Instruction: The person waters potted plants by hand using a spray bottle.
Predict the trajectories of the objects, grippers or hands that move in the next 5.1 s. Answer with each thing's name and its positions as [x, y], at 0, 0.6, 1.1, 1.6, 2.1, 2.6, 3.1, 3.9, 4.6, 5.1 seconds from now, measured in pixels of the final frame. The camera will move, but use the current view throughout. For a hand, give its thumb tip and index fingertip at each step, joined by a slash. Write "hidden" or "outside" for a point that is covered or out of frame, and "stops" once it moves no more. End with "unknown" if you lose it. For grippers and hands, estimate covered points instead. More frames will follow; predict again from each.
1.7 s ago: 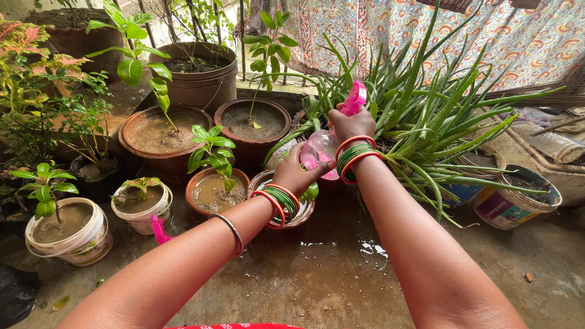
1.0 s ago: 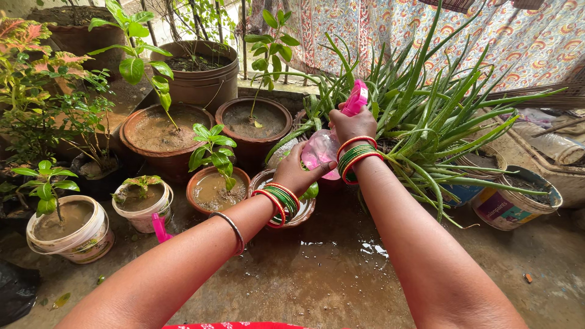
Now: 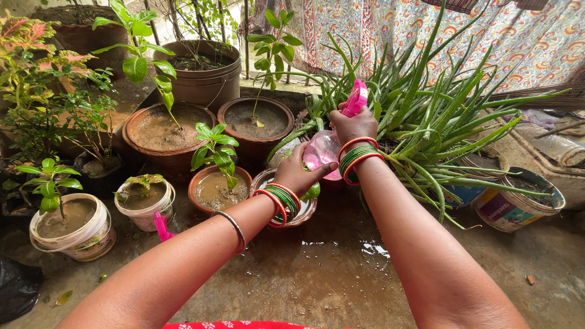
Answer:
pink and clear spray bottle: [330, 140] [334, 141] [356, 148] [356, 150] [357, 151] [357, 150] [357, 150] [348, 141] [341, 140] [338, 141]
left hand: [335, 168]/[308, 142] [339, 168]/[311, 141] [357, 174]/[334, 145] [353, 176]/[335, 146] [352, 176]/[339, 144] [351, 177]/[339, 145] [350, 177]/[338, 146] [350, 164]/[329, 132] [344, 160]/[322, 131] [343, 161]/[321, 134]
right hand: [335, 113]/[341, 109] [342, 114]/[349, 110] [362, 121]/[368, 120] [361, 123]/[368, 122] [363, 124]/[370, 122] [362, 124]/[371, 121] [361, 124]/[372, 119] [354, 116]/[361, 112] [347, 115]/[356, 110] [344, 117]/[354, 116]

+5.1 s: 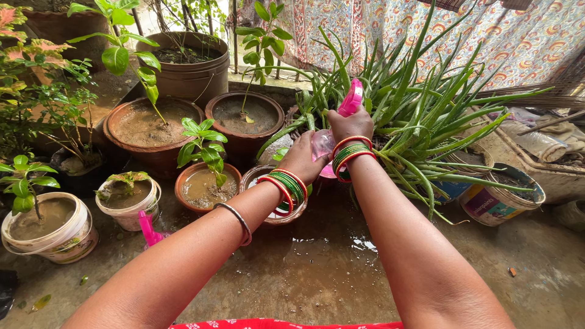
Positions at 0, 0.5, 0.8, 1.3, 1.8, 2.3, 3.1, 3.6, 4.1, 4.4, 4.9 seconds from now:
pink and clear spray bottle: [327, 137] [326, 138] [326, 138] [326, 138] [325, 139] [326, 138] [325, 137] [325, 138] [319, 131] [309, 125] [294, 125]
left hand: [332, 157]/[310, 130] [331, 156]/[309, 129] [331, 156]/[309, 129] [332, 157]/[310, 129] [331, 157]/[309, 129] [331, 156]/[310, 130] [331, 156]/[309, 130] [330, 157]/[309, 130] [326, 151]/[303, 119] [323, 148]/[291, 108] [308, 148]/[277, 114]
right hand: [333, 112]/[343, 111] [330, 112]/[341, 111] [329, 111]/[341, 105] [329, 112]/[343, 112] [327, 111]/[342, 111] [328, 111]/[342, 110] [328, 112]/[343, 109] [328, 110]/[339, 106] [325, 104]/[334, 98] [314, 97]/[325, 88] [296, 96]/[307, 88]

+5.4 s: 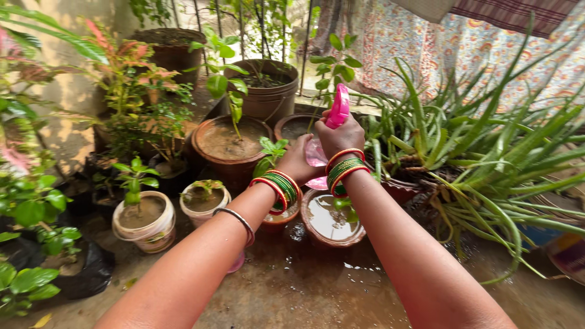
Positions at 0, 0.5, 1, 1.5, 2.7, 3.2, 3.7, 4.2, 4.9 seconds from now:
pink and clear spray bottle: [320, 146] [312, 150] [341, 188] [333, 188] [410, 212] [415, 206] [400, 199] [385, 175] [386, 162]
left hand: [333, 172]/[308, 134] [329, 174]/[304, 144] [359, 195]/[351, 190] [355, 195]/[321, 187] [433, 223]/[418, 213] [434, 214]/[425, 208] [418, 205]/[409, 199] [396, 191]/[370, 177] [397, 182]/[371, 152]
right hand: [321, 121]/[328, 116] [313, 125]/[319, 120] [320, 172]/[319, 171] [309, 175]/[308, 168] [384, 197]/[384, 194] [391, 191]/[391, 190] [383, 183]/[384, 182] [384, 151]/[388, 150] [393, 137]/[400, 131]

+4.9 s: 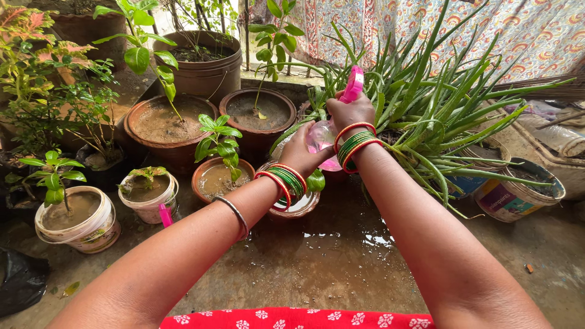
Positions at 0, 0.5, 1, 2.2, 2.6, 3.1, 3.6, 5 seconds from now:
pink and clear spray bottle: [327, 131] [327, 134] [341, 140] [322, 126] [282, 121] [244, 116] [243, 122] [247, 126]
left hand: [338, 150]/[312, 122] [339, 155]/[315, 127] [351, 159]/[322, 129] [327, 148]/[306, 122] [298, 145]/[275, 117] [264, 139]/[236, 110] [262, 142]/[234, 121] [267, 144]/[234, 123]
right hand: [331, 104]/[339, 97] [330, 109]/[341, 100] [345, 113]/[357, 105] [329, 96]/[341, 90] [282, 92]/[294, 76] [238, 88]/[248, 71] [238, 97]/[247, 80] [239, 101]/[244, 86]

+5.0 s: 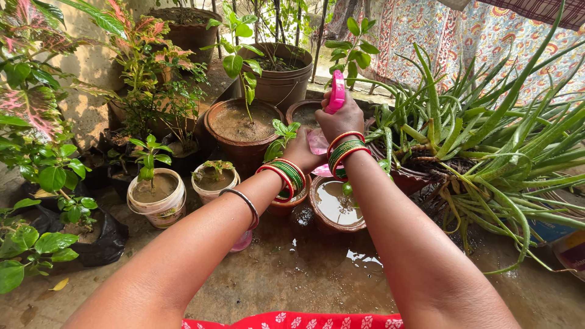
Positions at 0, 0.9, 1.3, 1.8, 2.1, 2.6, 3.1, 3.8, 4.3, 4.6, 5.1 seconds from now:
pink and clear spray bottle: [322, 135] [323, 137] [299, 133] [265, 135] [268, 136] [279, 125] [301, 74] [316, 94] [317, 97] [314, 101] [312, 104]
left hand: [338, 155]/[309, 131] [340, 157]/[312, 131] [318, 152]/[288, 127] [285, 154]/[251, 127] [287, 155]/[253, 129] [299, 143]/[266, 116] [320, 92]/[286, 65] [335, 116]/[298, 84] [337, 119]/[299, 85] [335, 119]/[297, 89] [333, 125]/[296, 93]
right hand: [320, 111]/[327, 99] [320, 112]/[329, 96] [294, 106]/[301, 90] [257, 110]/[262, 93] [260, 113]/[264, 97] [276, 99]/[282, 84] [287, 52]/[307, 26] [317, 65]/[327, 47] [316, 69]/[322, 55] [315, 73]/[326, 69] [313, 76]/[321, 68]

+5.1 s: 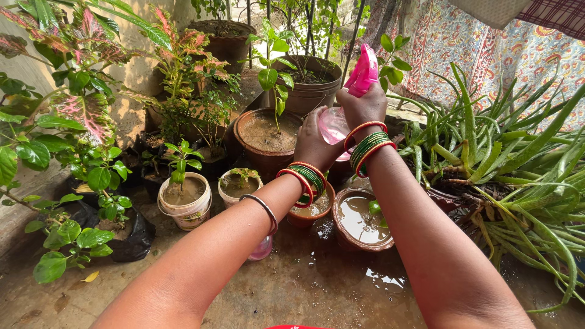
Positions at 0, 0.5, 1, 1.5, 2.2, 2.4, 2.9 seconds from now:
pink and clear spray bottle: [338, 118] [334, 125] [339, 108] [358, 111] [361, 118] [352, 123] [337, 120]
left hand: [358, 140]/[322, 107] [354, 144]/[319, 114] [357, 131]/[325, 94] [376, 134]/[345, 96] [381, 142]/[347, 105] [373, 145]/[338, 109] [358, 142]/[325, 106]
right hand: [340, 91]/[350, 83] [336, 99]/[346, 90] [344, 83]/[354, 72] [364, 85]/[374, 84] [366, 93]/[375, 88] [352, 93]/[360, 81] [338, 91]/[345, 82]

